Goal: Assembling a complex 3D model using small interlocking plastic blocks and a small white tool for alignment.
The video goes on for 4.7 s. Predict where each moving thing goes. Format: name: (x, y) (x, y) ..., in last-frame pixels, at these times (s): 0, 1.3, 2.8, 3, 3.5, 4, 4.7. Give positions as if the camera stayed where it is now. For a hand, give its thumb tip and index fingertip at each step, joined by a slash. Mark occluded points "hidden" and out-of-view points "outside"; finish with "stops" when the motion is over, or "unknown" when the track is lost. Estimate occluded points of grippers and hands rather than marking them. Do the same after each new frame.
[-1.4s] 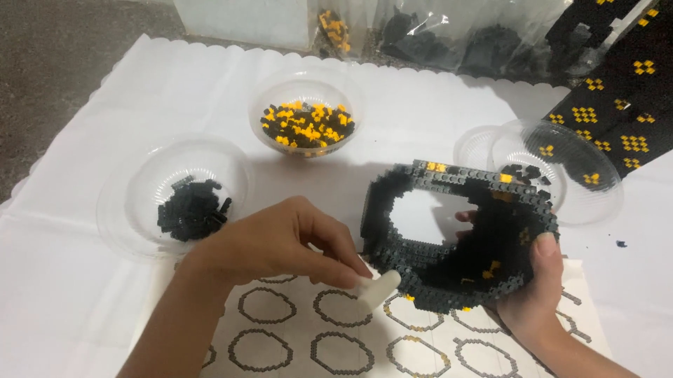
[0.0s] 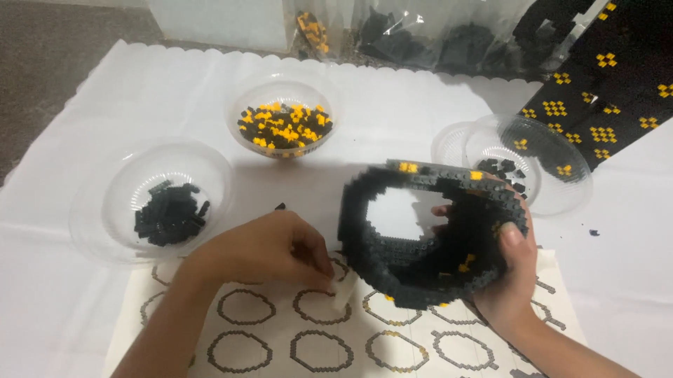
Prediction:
black and yellow hollow block model: (433, 233) (439, 202) (455, 232) (453, 219) (424, 232) (407, 238) (421, 236)
small white alignment tool: (343, 292) (283, 226) (283, 226) (283, 226) (283, 226) (283, 226) hidden
left hand: (329, 284)/(326, 283) (414, 269)/(347, 158) (414, 283)/(404, 224) (410, 300)/(388, 195) (371, 270)/(332, 149) (291, 189)/(335, 147) (318, 185)/(350, 159)
right hand: (507, 228)/(484, 187) (546, 187)/(479, 224) (536, 189)/(455, 187) (535, 192)/(453, 183) (527, 236)/(448, 194) (488, 247)/(428, 200) (512, 291)/(466, 191)

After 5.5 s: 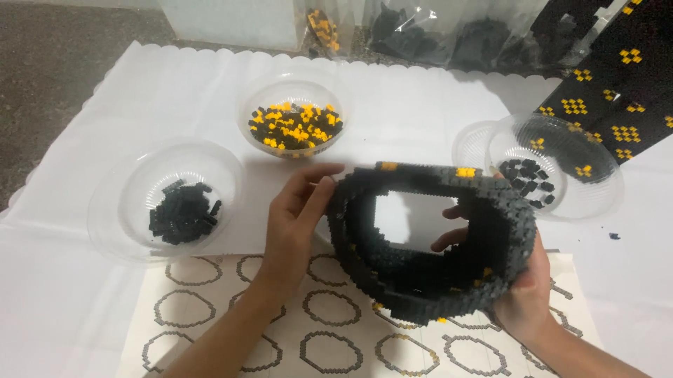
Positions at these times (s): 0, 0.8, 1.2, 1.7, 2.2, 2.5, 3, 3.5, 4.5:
black and yellow hollow block model: (431, 240) (458, 212) (465, 209) (442, 217) (429, 225) (423, 223) (422, 221) (426, 225) (428, 225)
small white alignment tool: hidden (357, 272) (351, 226) (278, 239) stops
left hand: (327, 182)/(343, 169) (354, 228)/(363, 209) (333, 214)/(344, 196) (354, 209)/(363, 160) (375, 238)/(359, 171) (378, 232)/(363, 169) (376, 227)/(361, 167) (380, 244)/(361, 170) (374, 245)/(361, 170)
right hand: (530, 280)/(501, 180) (550, 221)/(487, 189) (559, 222)/(490, 188) (524, 225)/(463, 190) (521, 218)/(464, 190) (470, 271)/(494, 203) (400, 279)/(384, 214) (391, 275)/(376, 237) (389, 278)/(373, 226)

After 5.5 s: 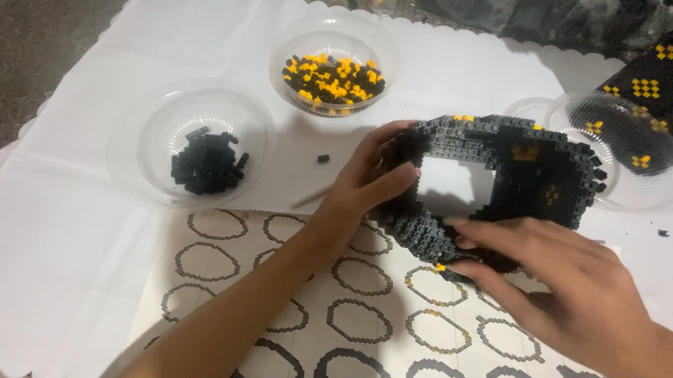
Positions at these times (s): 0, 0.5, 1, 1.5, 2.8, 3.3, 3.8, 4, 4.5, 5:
left hand: (410, 172)/(412, 129) (405, 165)/(414, 130) (405, 169)/(412, 132) (406, 170)/(414, 131) (406, 168)/(414, 126) (404, 169)/(414, 122) (408, 176)/(425, 123) stops
right hand: (459, 280)/(459, 226) (442, 269)/(443, 213) (443, 270)/(446, 221) (442, 275)/(461, 236) (441, 286)/(449, 267) (393, 345)/(384, 320) (387, 336)/(383, 289) (385, 334)/(379, 285) (390, 304)/(379, 276) (376, 300)/(361, 287)

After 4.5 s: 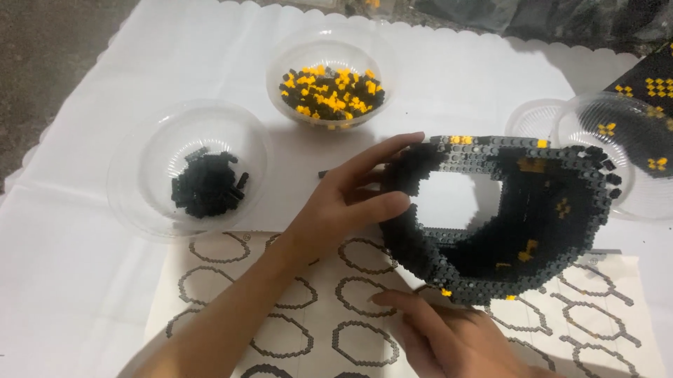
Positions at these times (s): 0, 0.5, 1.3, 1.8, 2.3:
right hand: (396, 323)/(383, 295) (381, 320)/(365, 306) (365, 372)/(352, 338) outside/(349, 338) (382, 362)/(350, 339)

